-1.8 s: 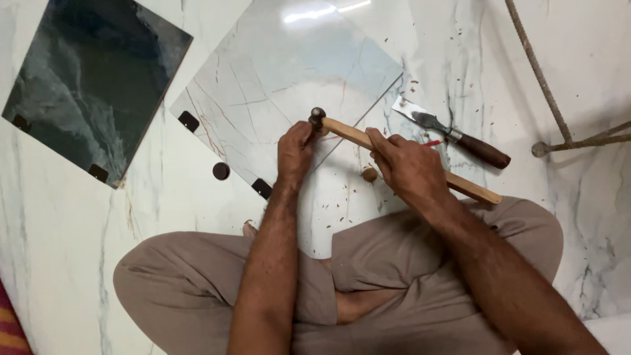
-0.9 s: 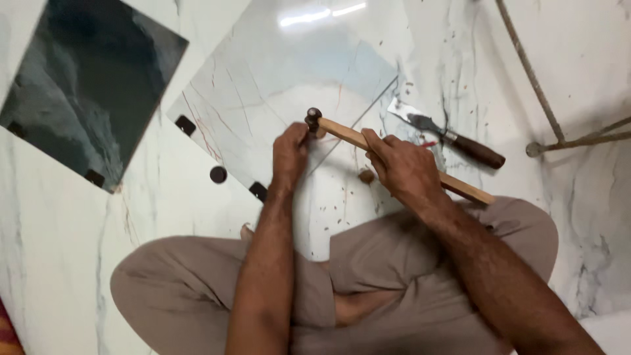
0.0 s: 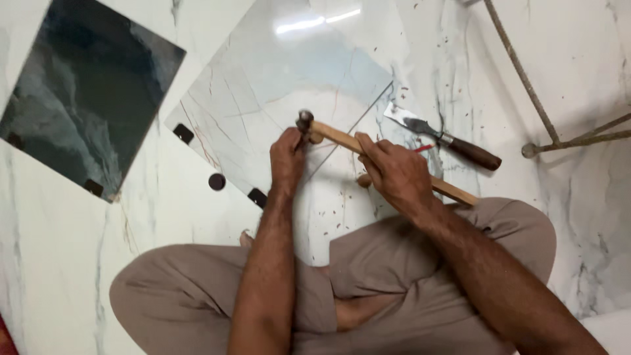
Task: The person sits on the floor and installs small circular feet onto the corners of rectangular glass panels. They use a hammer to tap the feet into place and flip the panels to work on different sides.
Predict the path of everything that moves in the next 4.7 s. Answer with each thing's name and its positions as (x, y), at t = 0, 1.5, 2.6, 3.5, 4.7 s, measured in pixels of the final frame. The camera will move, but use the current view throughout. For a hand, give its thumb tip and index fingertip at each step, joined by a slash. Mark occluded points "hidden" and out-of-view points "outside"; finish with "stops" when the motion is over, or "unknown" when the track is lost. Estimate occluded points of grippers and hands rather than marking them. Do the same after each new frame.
left hand: (303, 136)/(305, 131) (306, 133)/(311, 126) (307, 133)/(318, 125) (301, 126)/(306, 122) (312, 136)/(314, 132)
right hand: (360, 161)/(359, 131) (362, 154)/(360, 129) (367, 157)/(365, 131) (373, 152)/(373, 123) (366, 159)/(364, 131)

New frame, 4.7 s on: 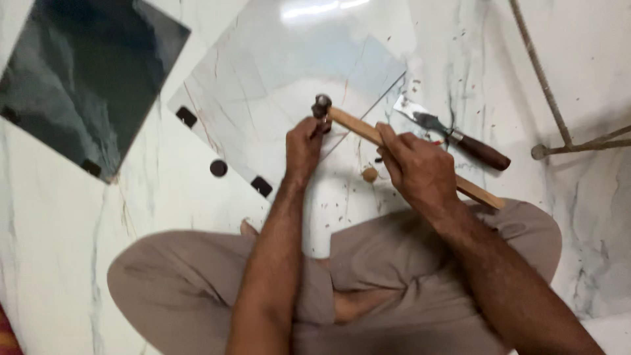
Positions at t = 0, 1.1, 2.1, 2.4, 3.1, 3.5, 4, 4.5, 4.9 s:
ball-peen hammer with wooden handle: (399, 150) (409, 161) (411, 159) (404, 157) (404, 161) (399, 155) (398, 153) (396, 155) (395, 161)

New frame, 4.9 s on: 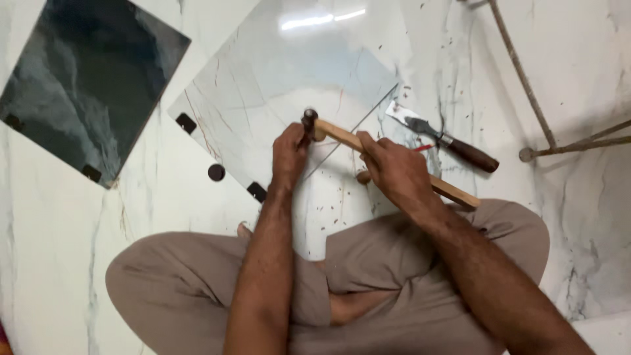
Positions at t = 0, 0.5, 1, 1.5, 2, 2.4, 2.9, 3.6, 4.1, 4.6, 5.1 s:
ball-peen hammer with wooden handle: (383, 160) (380, 156) (383, 157) (388, 156) (379, 220) (376, 211) stops
marbled panel with one white and one dark blue face: (283, 93) (283, 93) (283, 93) (283, 93) (283, 93) (283, 93) (283, 93) (283, 93) (283, 93) (269, 78) (276, 73)
long metal nail: hidden hidden hidden (310, 129) (330, 151) (347, 170) (355, 157) (360, 168) (362, 170) (384, 89) hidden
left hand: (308, 136)/(307, 133) (308, 137)/(308, 133) (306, 135)/(306, 131) (307, 130)/(310, 129) (335, 158)/(338, 156) (345, 175)/(347, 170) (339, 173)/(347, 160) (350, 175)/(357, 159) (353, 174)/(360, 160) (268, 160)/(234, 164) (240, 148)/(243, 143)
right hand: (363, 156)/(362, 131) (361, 157)/(362, 131) (363, 155)/(361, 133) (364, 152)/(364, 131) (358, 173)/(360, 153) (351, 158)/(351, 164) (362, 147)/(364, 155) (365, 152)/(360, 158) (365, 154)/(361, 160) (385, 72)/(382, 80) (398, 38)/(402, 43)

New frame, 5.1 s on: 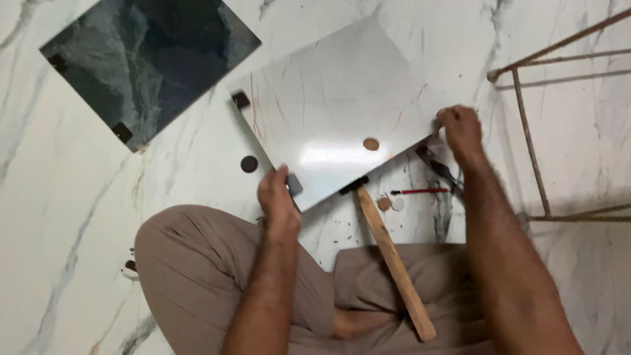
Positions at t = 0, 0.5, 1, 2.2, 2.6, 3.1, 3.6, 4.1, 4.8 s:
ball-peen hammer with wooden handle: (388, 254) (388, 254) (388, 254) (388, 254) (388, 254) (413, 232) (384, 195) (360, 160) (353, 159)
marbled panel with one white and one dark blue face: (337, 110) (313, 98) (342, 144) (382, 146) (373, 128) (312, 47) (343, 81) (347, 88) (347, 88)
left hand: (283, 165)/(282, 162) (276, 124)/(269, 110) (298, 157)/(299, 155) (366, 139)/(363, 142) (366, 80)/(353, 60) outside (298, 111)/(299, 111) (323, 137)/(290, 110) (326, 135)/(290, 106)
right hand: (441, 113)/(441, 117) (396, 184)/(393, 188) (384, 218)/(380, 226) (473, 220)/(457, 221) (414, 233)/(422, 226) (401, 228)/(403, 207) (377, 198)/(376, 184) (359, 169)/(365, 145) (355, 167)/(357, 141)

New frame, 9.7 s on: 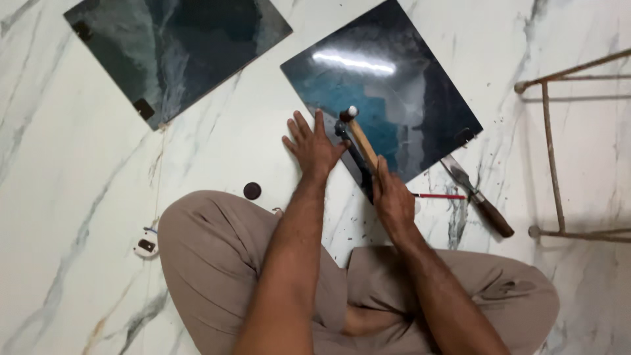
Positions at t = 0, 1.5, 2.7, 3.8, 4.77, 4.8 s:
ball-peen hammer with wooden handle: (380, 173) (372, 251) (372, 251) (413, 324) (391, 242) (391, 242)
marbled panel with one white and one dark blue face: (382, 98) (368, 91) (391, 84) (372, 158) stops
left hand: (349, 145)/(317, 111) (330, 125)/(311, 126) (333, 109)/(331, 104) (331, 149)/(326, 144) (312, 149)/(317, 173) (312, 149)/(317, 173)
right hand: (374, 178)/(381, 153) (434, 131)/(451, 116) (500, 105)/(494, 114) (393, 327)/(386, 295) (385, 272)/(400, 230) (385, 272)/(401, 230)

